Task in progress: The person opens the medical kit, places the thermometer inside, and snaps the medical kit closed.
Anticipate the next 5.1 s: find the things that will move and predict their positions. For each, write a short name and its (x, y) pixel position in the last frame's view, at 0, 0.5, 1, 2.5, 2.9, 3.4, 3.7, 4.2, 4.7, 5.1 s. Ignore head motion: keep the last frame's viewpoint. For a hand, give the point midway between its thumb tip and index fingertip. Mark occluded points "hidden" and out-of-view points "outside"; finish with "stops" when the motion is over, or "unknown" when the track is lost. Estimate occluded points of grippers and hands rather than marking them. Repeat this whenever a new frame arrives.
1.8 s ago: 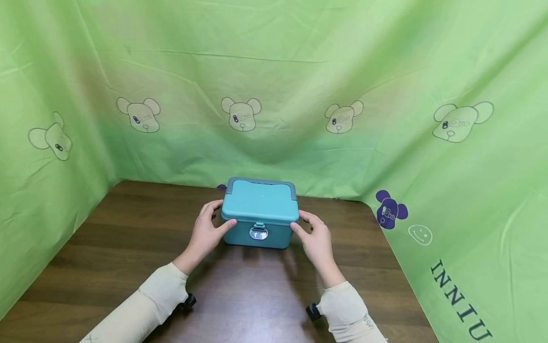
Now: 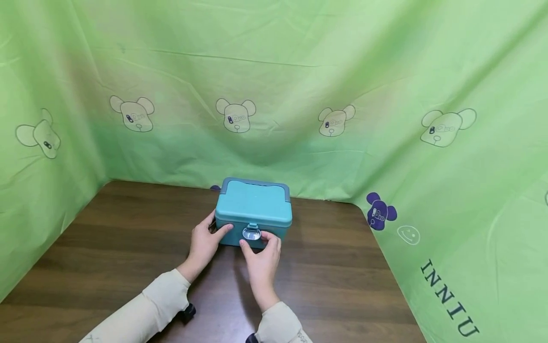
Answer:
right hand: (266, 237) (265, 235) (269, 232) (273, 228) (273, 228) (273, 228) (273, 228) (273, 226) (273, 228) (273, 234)

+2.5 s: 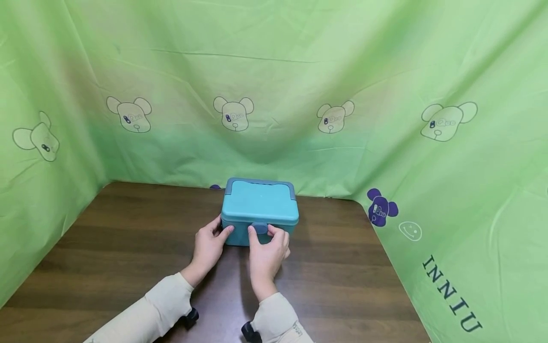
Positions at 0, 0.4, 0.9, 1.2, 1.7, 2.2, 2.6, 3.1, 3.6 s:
left hand: (243, 219) (243, 219) (243, 219) (243, 219) (243, 218) (243, 218) (238, 220) (232, 228) unknown
right hand: (273, 226) (273, 227) (272, 226) (273, 227) (273, 225) (273, 226) (273, 232) (290, 244) unknown

